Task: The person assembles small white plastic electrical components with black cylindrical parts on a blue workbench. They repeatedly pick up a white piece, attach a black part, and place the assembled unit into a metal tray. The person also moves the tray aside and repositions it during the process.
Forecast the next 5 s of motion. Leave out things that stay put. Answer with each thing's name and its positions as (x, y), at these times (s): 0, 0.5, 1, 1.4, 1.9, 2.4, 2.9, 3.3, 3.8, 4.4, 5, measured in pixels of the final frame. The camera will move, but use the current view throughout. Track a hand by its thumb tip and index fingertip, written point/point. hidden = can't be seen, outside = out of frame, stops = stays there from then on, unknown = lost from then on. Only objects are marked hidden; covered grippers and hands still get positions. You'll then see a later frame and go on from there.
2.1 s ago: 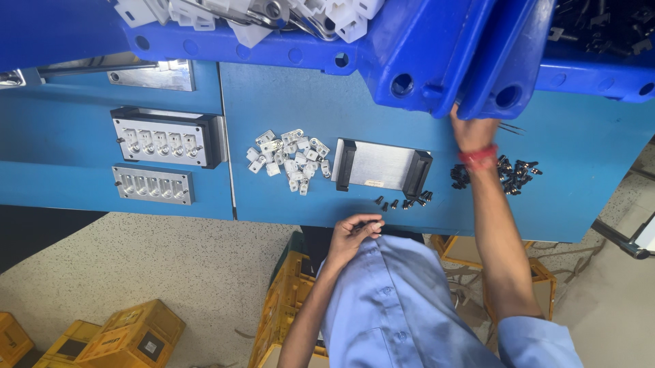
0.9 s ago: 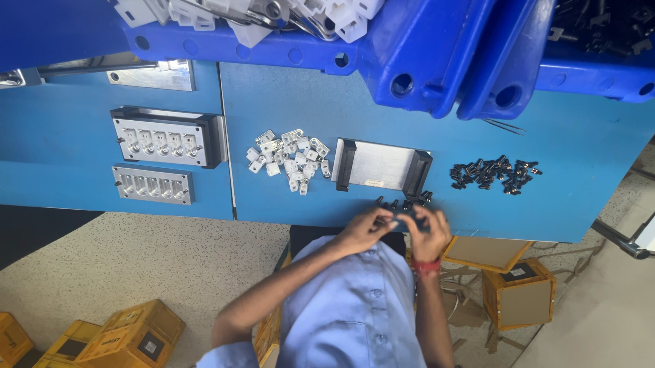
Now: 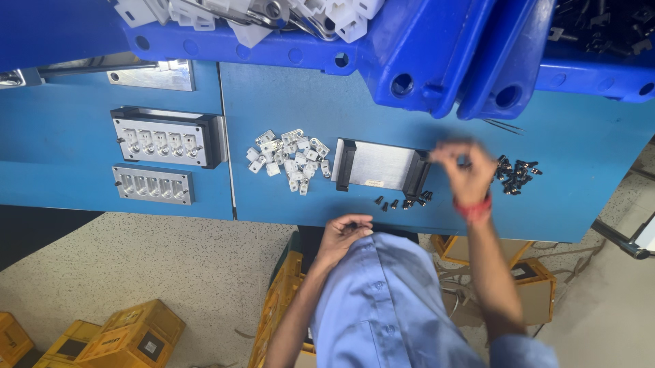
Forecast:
metal tray with five slots: (152, 185) (152, 185) (152, 185) (152, 185) (152, 185) (152, 185) (152, 185) (152, 185) (152, 186) (327, 230) (386, 177)
left hand: (369, 231)/(370, 218) (380, 227)/(385, 221) (386, 233)/(390, 228) (388, 224)/(384, 206) (354, 230)/(361, 223) (352, 234)/(350, 219) (341, 241)/(343, 220) (312, 250)/(319, 226) (180, 205)/(184, 181) (333, 253)/(340, 211) (381, 198)/(395, 155)
right hand: (440, 154)/(444, 153) (375, 244)/(393, 237) (375, 244)/(393, 238) (385, 221)/(395, 209) (453, 118)/(455, 116) (388, 219)/(388, 204) (342, 252)/(350, 238) (315, 263)/(316, 244) (337, 222)/(345, 206) (485, 136)/(494, 125) (435, 205)/(440, 199)

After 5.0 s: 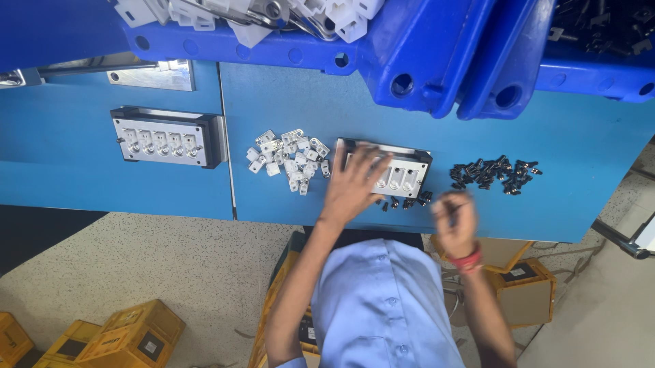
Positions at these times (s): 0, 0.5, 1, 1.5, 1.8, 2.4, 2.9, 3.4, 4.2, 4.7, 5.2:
small white plastic piece: hidden hidden (305, 204) (336, 223) (332, 220) (336, 226) (357, 191) (357, 175) stops
small white plastic piece: hidden hidden hidden hidden hidden (307, 177) (307, 177) (317, 181) (324, 211) (330, 231) (334, 229)
small black cylindrical part: (378, 201) (378, 201) (378, 201) (378, 201) (378, 201) (378, 201) hidden hidden (343, 228) (345, 231) hidden
thin metal pin tool: hidden hidden hidden (361, 222) (358, 229) (352, 242) hidden hidden hidden hidden (344, 240)
left hand: (380, 198)/(394, 154) (349, 197)/(327, 166) (300, 199)/(293, 199) (327, 230)/(326, 216) (339, 225)/(340, 210) (340, 232)/(340, 214) (321, 210)/(313, 189) (322, 185)/(312, 175) (338, 236)/(339, 217) stops
right hand: (435, 205)/(439, 198) (353, 214)/(354, 203) (341, 231)/(343, 220) (335, 232)/(349, 223) (361, 231)/(354, 224) (355, 257)/(348, 249) (350, 204)/(362, 187) (370, 207)/(375, 199) (339, 237)/(343, 226) (341, 236)/(343, 229) (355, 269)/(349, 259)

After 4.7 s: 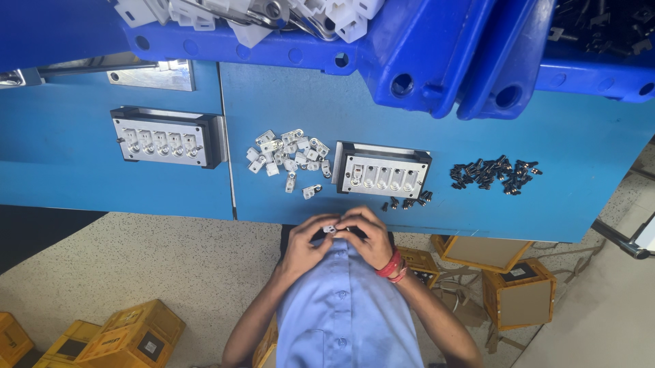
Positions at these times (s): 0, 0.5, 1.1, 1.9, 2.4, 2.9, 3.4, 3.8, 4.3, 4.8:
small white plastic piece: (330, 229) (334, 227) (362, 215) (370, 174) stops
small white plastic piece: (311, 191) (311, 191) (311, 191) (314, 217) (348, 227) (345, 225) (354, 220) (386, 176) stops
small white plastic piece: hidden hidden hidden (325, 168) (325, 168) (325, 168) (325, 168) (325, 170) (333, 213) hidden
thin metal pin tool: hidden (344, 238) hidden hidden hidden (361, 241) hidden hidden hidden hidden
left hand: (331, 234)/(337, 218) (335, 232)/(341, 216) (341, 232)/(333, 206) (310, 220)/(318, 207) (353, 232)/(356, 215) (350, 230)/(354, 214) (354, 246)/(356, 210) (325, 182)/(324, 165) (335, 220)/(334, 209) (347, 234)/(357, 218)
right hand: (341, 233)/(343, 227) (355, 267)/(349, 257) (360, 226)/(367, 207) (382, 212)/(382, 204) (357, 232)/(357, 224) (373, 266)/(366, 256) (360, 239)/(366, 223) (381, 187)/(393, 170) (391, 208)/(400, 200) (357, 234)/(367, 224)

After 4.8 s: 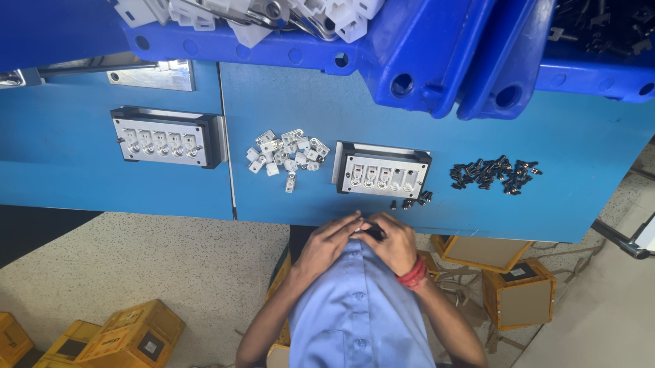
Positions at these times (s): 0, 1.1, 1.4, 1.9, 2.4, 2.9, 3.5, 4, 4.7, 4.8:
small white plastic piece: hidden (366, 234) (399, 184) (397, 178) stops
small white plastic piece: (291, 183) (291, 183) (291, 183) (298, 190) (333, 216) (341, 225) (375, 230) (412, 179) stops
small black cylindrical part: (394, 205) (394, 205) (394, 205) (392, 209) (348, 242) hidden hidden hidden hidden hidden
left hand: (347, 235)/(357, 219) (359, 258)/(359, 218) (308, 203)/(303, 185) (301, 197)/(296, 187) (344, 220)/(331, 214) (346, 229)/(350, 213) (377, 257)/(380, 219) (369, 203)/(371, 190) (373, 188)/(376, 184) (373, 190)/(376, 186)
right hand: (357, 235)/(367, 225) (365, 242)/(371, 224) (392, 195)/(403, 179) (391, 216)/(397, 206) (351, 248)/(353, 237) (374, 242)/(367, 235) (389, 251)/(390, 236) (402, 193)/(422, 169) (405, 189)/(420, 172) (407, 188)/(420, 173)

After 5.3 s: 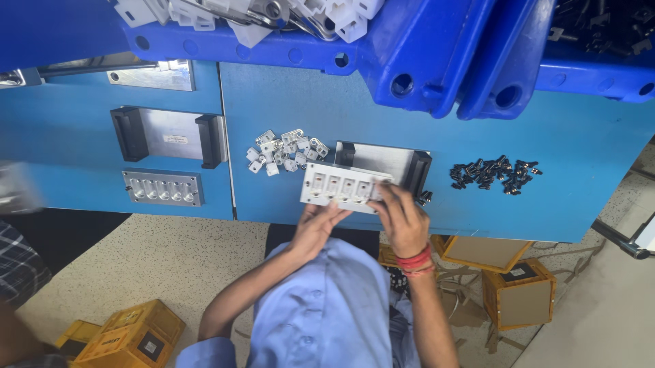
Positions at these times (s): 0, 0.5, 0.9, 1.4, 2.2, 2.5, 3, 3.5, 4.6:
metal tray with five slots: (346, 188) (211, 175) (158, 143) stops
metal tray with five slots: (163, 188) (163, 188) (163, 188) (169, 190) (384, 178) stops
small white plastic piece: (318, 183) (214, 160) (128, 141) stops
small white plastic piece: (334, 185) (229, 162) (143, 143) stops
small white plastic piece: (349, 187) (243, 163) (159, 144) stops
small white plastic piece: (363, 190) (258, 165) (174, 145) stops
small white plastic piece: (378, 191) (272, 166) (189, 146) stops
small black cylindrical part: hidden hidden hidden hidden hidden (405, 206) (384, 219) (359, 221) (351, 224)
thin metal pin tool: hidden (319, 202) (317, 201) (381, 208) (433, 223) hidden hidden hidden hidden
left hand: (332, 204)/(334, 190) (200, 190)/(200, 169) (144, 161)/(157, 151) (202, 210)/(172, 172) (396, 207)/(396, 161) (287, 168)/(255, 146) (325, 200)/(300, 180) (286, 178)/(282, 157) (339, 227)/(342, 210)
right hand: (369, 204)/(379, 185) (311, 208)/(324, 189) (315, 206)/(323, 191) (376, 210)/(384, 199) (424, 217)/(428, 208) (404, 209)/(413, 202) (387, 223)/(388, 212) (359, 224)/(358, 217) (356, 225)/(354, 217)

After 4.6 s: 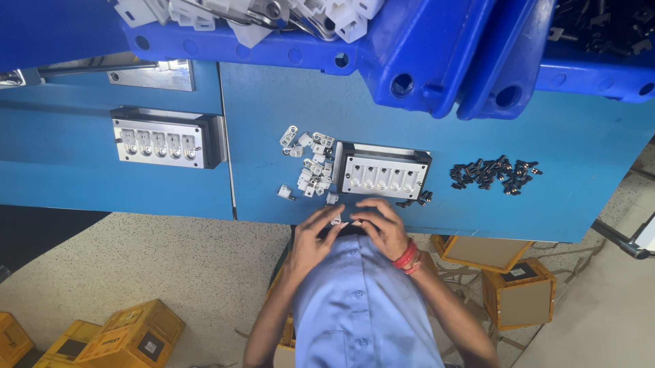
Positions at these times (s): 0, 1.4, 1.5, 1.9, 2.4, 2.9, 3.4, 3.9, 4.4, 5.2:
small white plastic piece: (336, 220) (358, 175) stops
small white plastic piece: (333, 198) (333, 198) (334, 199) (343, 215) (367, 232) (341, 224) (344, 221) (372, 175) stops
small white plastic piece: (286, 192) (286, 192) (286, 192) (286, 192) (286, 192) (286, 192) (286, 192) (286, 192) (287, 198) (353, 231)
small black cylindrical part: (402, 204) hidden hidden (401, 208) (374, 231) hidden hidden hidden hidden hidden
small black cylindrical part: hidden hidden hidden hidden (411, 202) (411, 202) (411, 202) (414, 203) (416, 205) (364, 233)
left hand: (341, 225)/(343, 208) (337, 212)/(329, 195) (340, 211)/(333, 195) (345, 222)/(344, 210) (353, 239)/(367, 221) (343, 232)/(349, 214) (352, 235)/(354, 209) (300, 198)/(284, 185) (292, 202)/(286, 191) (355, 235)/(361, 219)
right hand: (358, 223)/(356, 215) (354, 189)/(365, 168) (369, 195)/(378, 177) (401, 216)/(406, 206) (365, 241)/(377, 232) (369, 261)/(363, 253) (365, 250)/(361, 239) (364, 189)/(374, 169) (413, 212)/(420, 204) (368, 233)/(365, 227)

